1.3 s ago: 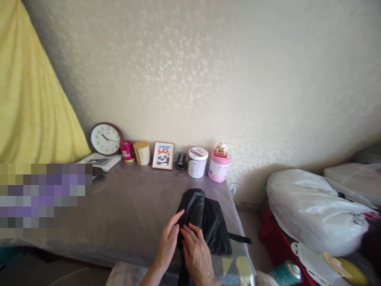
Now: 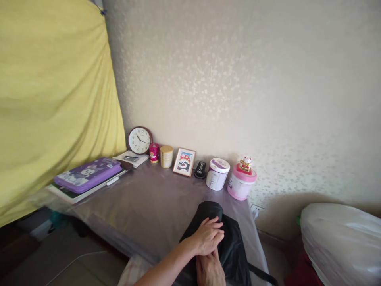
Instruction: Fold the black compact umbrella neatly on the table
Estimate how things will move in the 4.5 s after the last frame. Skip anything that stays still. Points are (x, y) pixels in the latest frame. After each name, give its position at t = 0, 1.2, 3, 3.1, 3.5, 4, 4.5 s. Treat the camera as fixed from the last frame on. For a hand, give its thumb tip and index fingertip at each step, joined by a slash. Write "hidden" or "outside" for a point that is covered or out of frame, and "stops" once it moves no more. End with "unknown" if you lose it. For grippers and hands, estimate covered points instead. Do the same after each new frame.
left hand: (222, 232)/(228, 233) (211, 259)/(209, 234) (208, 256)/(208, 234) unknown

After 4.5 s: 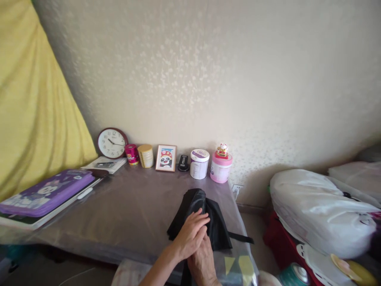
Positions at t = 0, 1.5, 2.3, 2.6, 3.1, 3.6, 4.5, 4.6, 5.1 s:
black compact umbrella: (195, 219) (197, 223) (199, 224) (206, 223) (204, 224) (195, 226) stops
left hand: (203, 225)/(210, 218) (200, 231)/(199, 215) (188, 248)/(188, 216) (194, 243)/(188, 207) (188, 251)/(183, 213) (188, 253)/(178, 222) (187, 255)/(180, 224) (187, 255)/(180, 224) (191, 251)/(185, 226)
right hand: (191, 242)/(185, 231) (214, 237)/(208, 235) (226, 235)/(220, 232) (194, 273)/(188, 271) unknown

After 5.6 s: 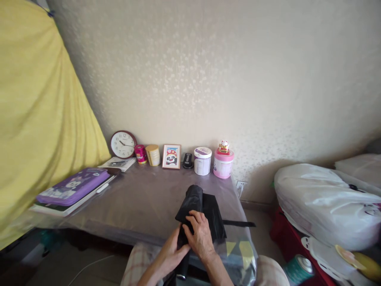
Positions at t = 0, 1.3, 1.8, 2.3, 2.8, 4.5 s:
left hand: (185, 242)/(185, 225) (186, 196)/(189, 191) (193, 213)/(199, 211) (191, 222)/(191, 207) (192, 233)/(186, 212) unknown
right hand: (187, 225)/(185, 218) (187, 236)/(178, 228) (187, 237)/(176, 227) (219, 221)/(220, 213) (218, 219)/(222, 211) (185, 229)/(181, 222)

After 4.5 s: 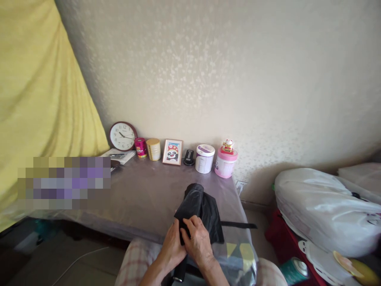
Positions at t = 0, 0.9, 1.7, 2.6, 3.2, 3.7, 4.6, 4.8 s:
right hand: (186, 228)/(182, 220) (186, 230)/(178, 230) (186, 233)/(180, 236) (219, 221)/(220, 215) (211, 221)/(214, 214) (197, 211)/(199, 201) (182, 227)/(178, 218) (179, 231)/(175, 225)

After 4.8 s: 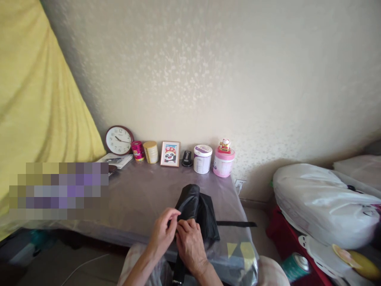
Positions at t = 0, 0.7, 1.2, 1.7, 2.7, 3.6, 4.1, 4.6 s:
left hand: (177, 217)/(183, 216) (197, 202)/(202, 199) (196, 199)/(199, 197) (188, 216)/(194, 209) (182, 234)/(183, 210) (184, 237)/(186, 211) stops
right hand: (179, 233)/(175, 228) (181, 235)/(174, 233) (182, 235)/(174, 232) (186, 237)/(178, 239) (206, 215)/(200, 211) (204, 206)/(199, 200) (207, 219)/(202, 214) (214, 214)/(213, 213)

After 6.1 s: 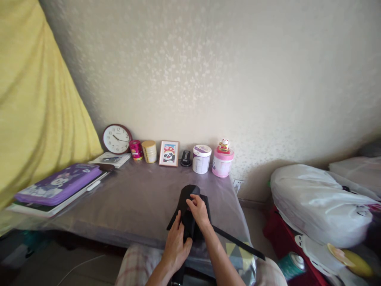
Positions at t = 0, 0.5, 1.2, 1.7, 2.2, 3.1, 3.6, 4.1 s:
left hand: (185, 239)/(186, 214) (181, 241)/(183, 222) (198, 209)/(202, 208) (187, 190)/(186, 184) (197, 216)/(199, 210) (193, 224)/(191, 203) (189, 238)/(184, 209) (189, 237)/(183, 209)
right hand: (188, 200)/(188, 195) (181, 218)/(174, 218) (170, 237)/(166, 231) (169, 238)/(166, 238) (169, 234)/(172, 214) (187, 250)/(179, 252) (212, 215)/(212, 213) (204, 212)/(204, 209)

